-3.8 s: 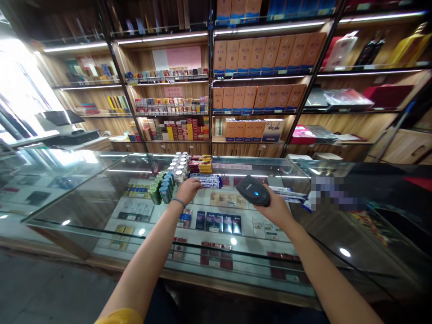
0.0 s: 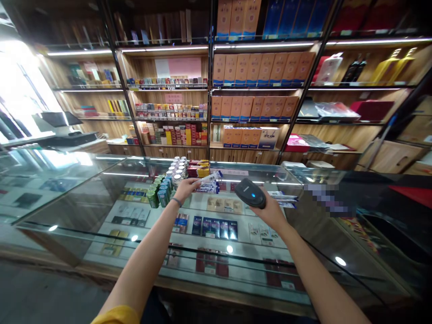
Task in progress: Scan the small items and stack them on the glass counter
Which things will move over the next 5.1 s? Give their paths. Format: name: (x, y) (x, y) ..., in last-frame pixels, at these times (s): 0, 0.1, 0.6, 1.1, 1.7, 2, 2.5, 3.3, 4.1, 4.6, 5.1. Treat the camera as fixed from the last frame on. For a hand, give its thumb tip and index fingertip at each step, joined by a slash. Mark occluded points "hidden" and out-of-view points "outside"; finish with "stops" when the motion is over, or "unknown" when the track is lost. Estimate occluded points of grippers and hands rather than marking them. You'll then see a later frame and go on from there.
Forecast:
black barcode scanner: (250, 193) (248, 198) (247, 199) (252, 196) (252, 197) (252, 197) (253, 196) (315, 203) (350, 218) (309, 202) (277, 189)
blue and white stick packet: hidden hidden hidden hidden hidden hidden hidden hidden (281, 199) (272, 197) (223, 179)
left hand: (203, 183)/(203, 182) (203, 183)/(202, 181) (200, 180)/(201, 179) (199, 191)/(202, 189) (196, 195)/(200, 194) (197, 195)/(201, 194) (199, 196)/(201, 196) (232, 198)/(235, 194) (269, 205)/(270, 202) (255, 203)/(258, 204) (215, 186)/(218, 184)
right hand: (251, 205)/(250, 189) (249, 208)/(248, 191) (248, 210)/(248, 194) (252, 208)/(252, 192) (252, 208)/(252, 193) (253, 208)/(254, 192) (251, 207)/(253, 191) (315, 217)/(317, 200) (349, 232)/(350, 214) unknown

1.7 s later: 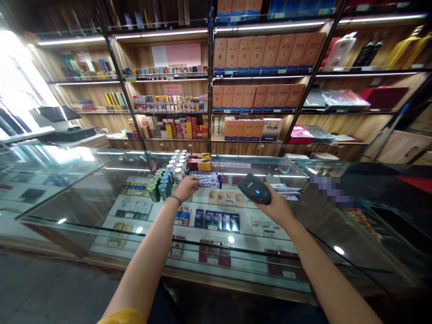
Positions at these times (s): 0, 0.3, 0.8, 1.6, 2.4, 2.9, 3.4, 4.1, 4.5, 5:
black barcode scanner: (254, 190) (255, 190) (255, 189) (321, 195) (358, 210) (315, 194) (281, 181) (252, 191) (253, 191) (256, 190)
blue and white stick packet: hidden hidden hidden hidden (284, 192) (275, 190) (224, 172) (211, 168) (207, 165) (208, 175)
left hand: (197, 188)/(202, 187) (199, 188)/(202, 187) (200, 189)/(203, 189) (235, 191)/(237, 186) (272, 197)/(273, 194) (258, 196)/(261, 197) (217, 179)/(220, 177) (203, 176)/(205, 174) (199, 171)/(201, 169) (198, 178)/(203, 177)
right hand: (255, 201)/(255, 186) (255, 200)/(257, 184) (254, 200)/(256, 183) (321, 210)/(323, 192) (356, 224)/(358, 206) unknown

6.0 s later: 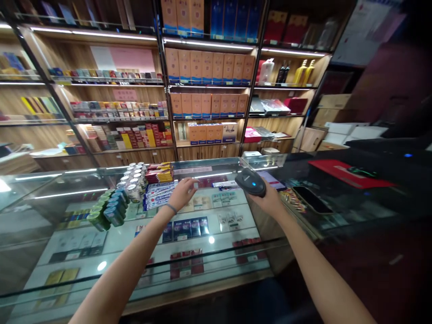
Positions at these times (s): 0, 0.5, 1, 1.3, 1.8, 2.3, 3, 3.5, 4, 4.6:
black barcode scanner: (250, 182) (273, 185) (266, 185) (249, 181) (210, 180) (207, 194) (211, 190) (217, 185) (242, 182) (280, 187)
blue and white stick packet: (225, 184) (231, 183) (229, 182) (213, 174) (172, 179) (169, 180) (167, 186) (168, 188) hidden hidden
left hand: (197, 188)/(199, 182) (221, 183)/(223, 182) (219, 184)/(220, 181) (203, 182)/(204, 180) (164, 188)/(164, 186) (161, 187)/(162, 185) (157, 191)/(159, 190) (158, 196)/(161, 195) (171, 192)/(171, 189) (228, 185)/(228, 183)
right hand: (250, 193)/(251, 181) (272, 196)/(273, 184) (265, 197)/(267, 184) (246, 191)/(250, 181) (212, 189)/(212, 177) (211, 203)/(208, 189) (213, 199)/(211, 188) (218, 194)/(217, 181) (242, 191)/(242, 178) (279, 198)/(280, 183)

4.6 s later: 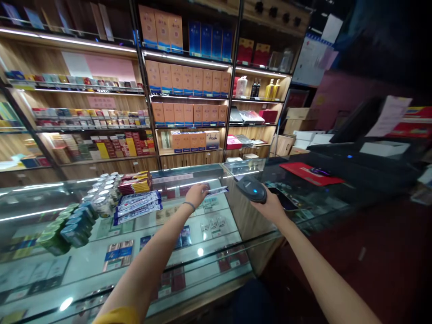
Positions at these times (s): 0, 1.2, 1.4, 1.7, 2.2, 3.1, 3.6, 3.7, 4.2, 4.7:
black barcode scanner: (252, 189) (241, 196) (240, 199) (245, 198) (203, 196) (185, 196) (199, 191) (199, 191) (224, 183) (249, 187)
blue and white stick packet: (217, 190) (177, 186) (176, 187) (177, 187) (158, 186) (140, 195) (145, 198) (144, 199) hidden hidden
blue and white stick packet: hidden (208, 195) (208, 195) (208, 195) (208, 195) (208, 195) (208, 195) (208, 195) (208, 195) (216, 192)
left hand: (207, 191)/(207, 189) (166, 191)/(169, 194) (164, 193)/(167, 196) (165, 193)/(168, 196) (143, 194)/(147, 197) (124, 201)/(129, 199) (128, 209)/(134, 207) (127, 209)/(135, 207) (161, 207)/(165, 200) (213, 198)/(211, 191)
right hand: (251, 199)/(252, 186) (243, 205)/(243, 194) (243, 209)/(244, 196) (247, 210)/(248, 196) (205, 209)/(205, 193) (185, 209)/(184, 191) (198, 201)/(197, 185) (199, 201)/(198, 185) (222, 193)/(223, 181) (246, 197)/(247, 184)

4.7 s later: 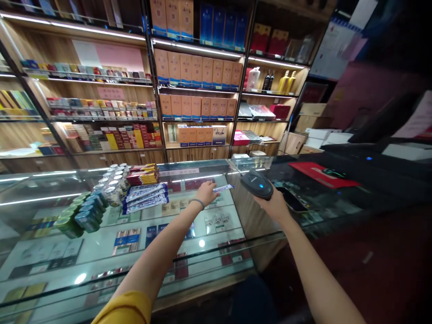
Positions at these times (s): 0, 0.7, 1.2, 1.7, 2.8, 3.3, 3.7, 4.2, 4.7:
black barcode scanner: (257, 185) (229, 186) (193, 183) (184, 197) (189, 192) (190, 191) (188, 194) (187, 196) (191, 196)
blue and white stick packet: (222, 188) (201, 187) (150, 182) (145, 183) (145, 190) (143, 191) hidden hidden hidden
left hand: (218, 194)/(217, 186) (190, 192)/(196, 189) (145, 188)/(149, 185) (140, 188)/(144, 185) (139, 194)/(144, 193) (134, 195)/(143, 187) (137, 191)/(144, 184) (141, 193)/(148, 188) (144, 193)/(150, 188)
right hand: (254, 195)/(255, 182) (229, 194)/(230, 182) (199, 192)/(200, 178) (196, 205)/(193, 190) (198, 203)/(198, 187) (200, 200)/(200, 187) (202, 201)/(201, 189) (196, 204)/(197, 194) (241, 184)/(251, 173)

